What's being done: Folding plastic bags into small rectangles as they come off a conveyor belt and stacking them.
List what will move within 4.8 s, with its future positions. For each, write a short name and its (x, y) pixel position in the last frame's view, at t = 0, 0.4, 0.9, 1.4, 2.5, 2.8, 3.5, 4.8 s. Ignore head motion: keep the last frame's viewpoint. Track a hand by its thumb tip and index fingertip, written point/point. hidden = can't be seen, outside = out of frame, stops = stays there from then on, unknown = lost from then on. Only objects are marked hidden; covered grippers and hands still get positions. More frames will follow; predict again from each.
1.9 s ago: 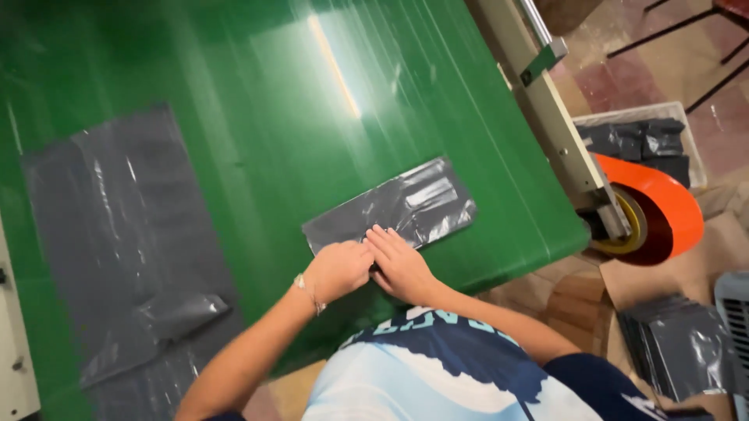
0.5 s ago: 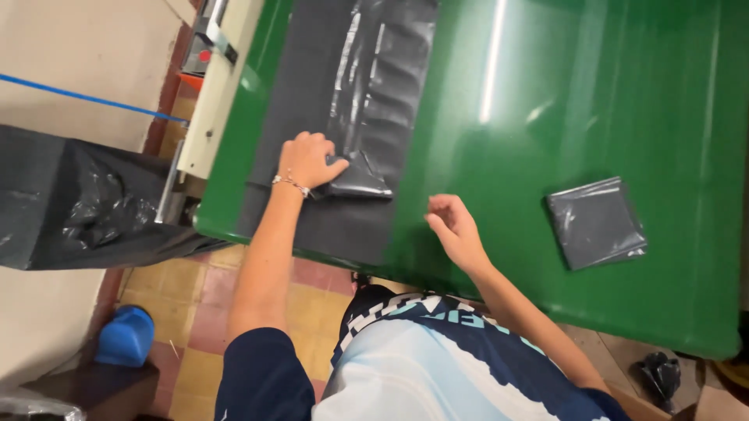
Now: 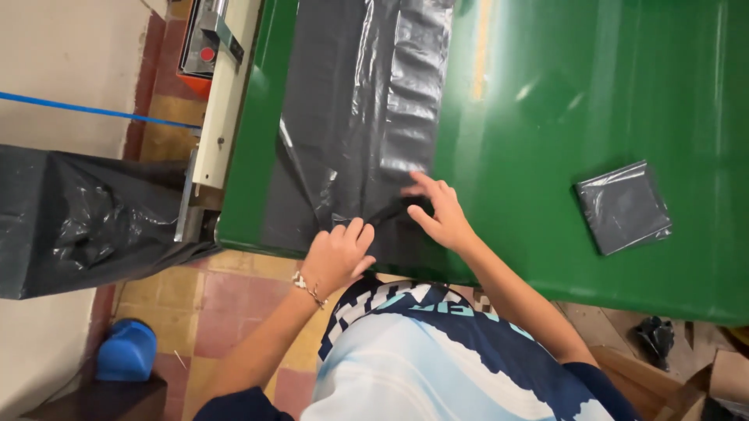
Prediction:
dark gray plastic bag: (363, 111) (356, 112) (358, 114) (359, 119) (387, 89) (387, 82) (379, 114) (428, 148)
left hand: (371, 261)/(368, 229) (355, 244)/(317, 208) (387, 280)/(380, 225) (348, 239)/(358, 218) (344, 28)/(339, 22) (371, 39)/(359, 29) (307, 111)/(289, 91) (408, 128)/(393, 117)
right hand: (408, 211)/(411, 174) (421, 226)/(427, 211) (429, 197)/(441, 200) (414, 220)/(429, 182) (455, 46)/(476, 42) (433, 50)/(446, 33) (434, 147)/(428, 144) (432, 167)/(428, 171)

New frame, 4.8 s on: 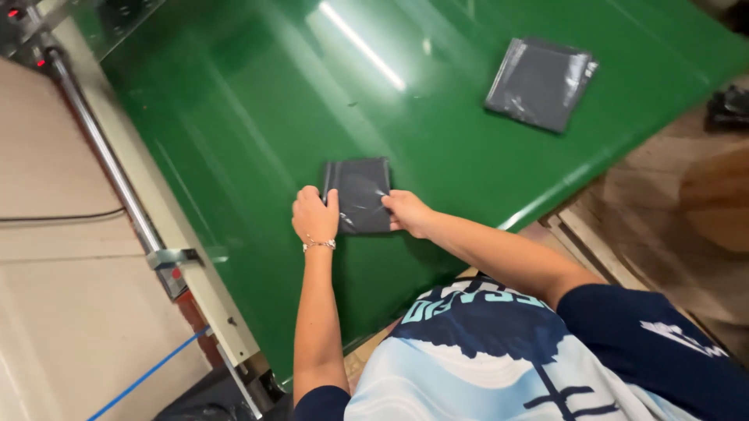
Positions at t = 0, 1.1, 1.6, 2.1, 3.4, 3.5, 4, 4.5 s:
dark gray plastic bag: (541, 84) (537, 82) (539, 82) (622, 86) hidden hidden hidden hidden
dark gray plastic bag: (357, 195) (600, 119) (523, 93) (599, 100) outside stops
left hand: (335, 193)/(319, 197) (515, 70)/(507, 68) (522, 54)/(494, 69) (622, 62)/(612, 52) (614, 161)/(610, 162) (613, 163)/(609, 163) (580, 182)/(583, 181) (541, 209)/(520, 206)
right hand: (379, 198)/(379, 203) (656, 90)/(662, 80) (564, 77)/(567, 71) (639, 57)/(651, 12) outside outside outside outside

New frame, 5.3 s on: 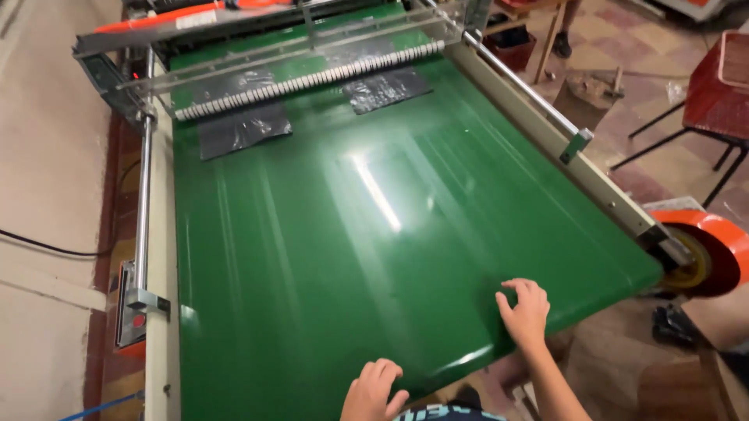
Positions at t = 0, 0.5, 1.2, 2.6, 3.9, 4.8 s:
dark gray plastic bag: (377, 77) (377, 77) (473, 229) (459, 229) (466, 244) (464, 246)
left hand: (403, 394)/(398, 377) (440, 382)/(435, 365) (502, 356)/(507, 321) (405, 206)/(396, 207) (396, 235)/(397, 234) (451, 286)/(438, 259)
right hand: (500, 296)/(504, 286) (514, 263)/(524, 251) (562, 277)/(589, 278) (487, 188)/(493, 187) (523, 255)/(521, 249) (488, 237)/(494, 208)

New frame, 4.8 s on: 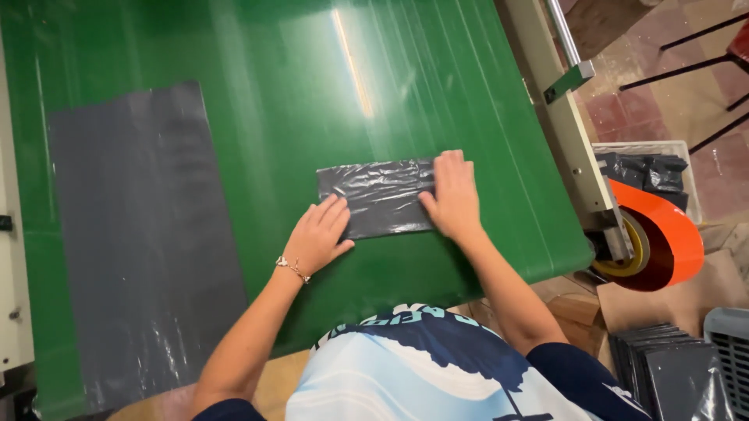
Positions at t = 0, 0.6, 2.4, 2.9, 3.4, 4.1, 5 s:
dark gray plastic bag: (386, 198) (420, 204) (416, 210) stops
dark gray plastic bag: (146, 246) (146, 246) (146, 246) (146, 246) (102, 215) (133, 166) (77, 194)
left hand: (358, 244)/(349, 210) (376, 167)/(388, 198) unknown
right hand: (419, 189)/(436, 154) (429, 238)/(418, 231) unknown

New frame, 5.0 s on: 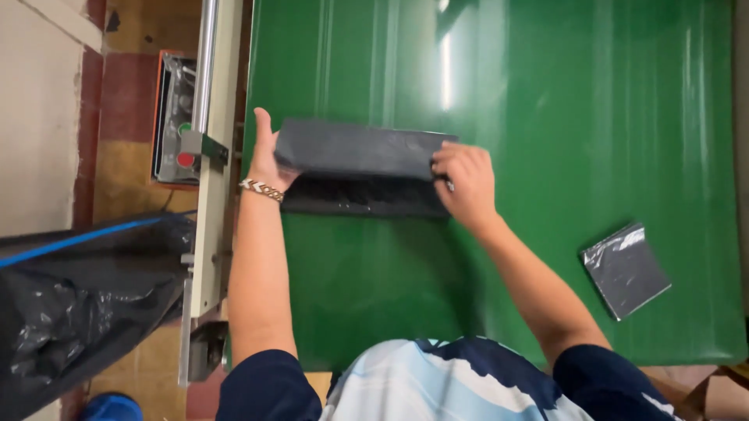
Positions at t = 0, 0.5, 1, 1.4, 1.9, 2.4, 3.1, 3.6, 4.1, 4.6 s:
dark gray plastic bag: (626, 271) (626, 271) (626, 271) (626, 271) (626, 271) (626, 271) (637, 267) (733, 345) outside outside
dark gray plastic bag: (365, 166) (371, 184) (418, 229) (412, 222) (422, 225) (584, 276) (638, 271) (738, 352) outside outside
left hand: (257, 112)/(305, 126) (321, 217)/(314, 218) (383, 293)/(374, 287) (364, 191)/(364, 208) (393, 203)/(376, 197) (557, 252)/(543, 244) (626, 241)/(617, 222) (742, 334)/outside (710, 393)/(715, 389) (687, 385)/(686, 381)
right hand: (437, 173)/(437, 173) (430, 211)/(427, 210) (378, 279)/(374, 267) (426, 248)/(420, 246) (427, 236)/(421, 234) (594, 295)/(623, 279) (664, 294)/(701, 285) outside outside outside

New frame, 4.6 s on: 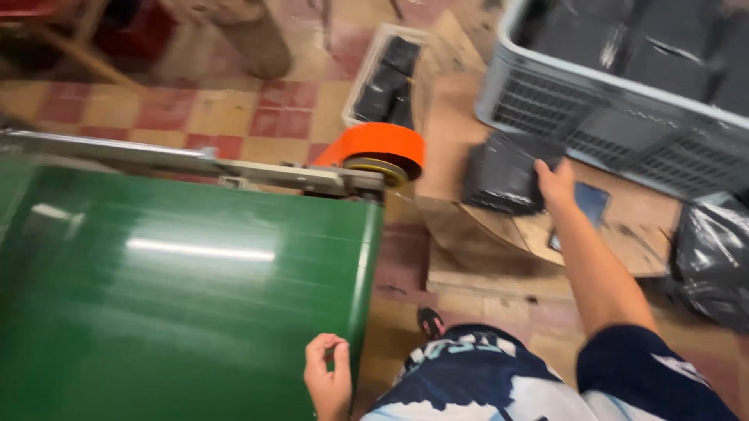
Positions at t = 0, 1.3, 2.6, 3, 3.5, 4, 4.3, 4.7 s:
dark gray plastic bag: hidden outside outside outside outside (226, 347) (225, 347) (218, 352)
left hand: (340, 345)/(338, 342) outside outside outside outside (352, 411)/(310, 401) (344, 402)/(302, 401) outside
right hand: (538, 160)/(546, 158) (309, 382)/(311, 334) outside/(286, 405) (301, 355)/(291, 320) (287, 301)/(288, 268) (318, 292)/(335, 268) (322, 288)/(333, 269) (299, 297)/(297, 301)

